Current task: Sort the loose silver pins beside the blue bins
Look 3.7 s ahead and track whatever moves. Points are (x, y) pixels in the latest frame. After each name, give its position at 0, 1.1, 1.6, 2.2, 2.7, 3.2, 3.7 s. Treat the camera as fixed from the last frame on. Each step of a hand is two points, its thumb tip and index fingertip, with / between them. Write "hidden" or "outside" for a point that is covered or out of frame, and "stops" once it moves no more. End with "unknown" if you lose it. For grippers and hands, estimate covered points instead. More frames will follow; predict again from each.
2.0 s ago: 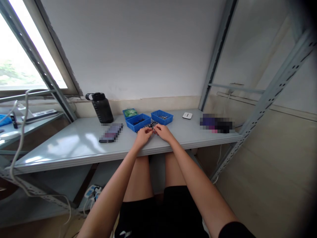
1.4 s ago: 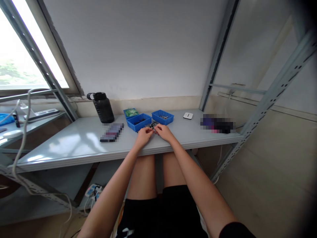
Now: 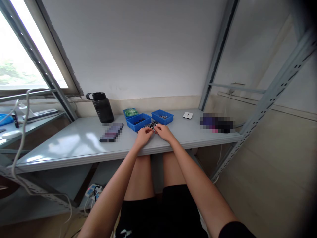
silver pin: (154, 129) (153, 128) (152, 128) (153, 128) (152, 128) (153, 126) (169, 119)
right hand: (154, 127)/(155, 132) (154, 127)/(154, 131) (153, 130)/(153, 133) (154, 129)/(153, 132) (153, 129)/(153, 131) (155, 126)/(154, 128) (170, 120)/(168, 119)

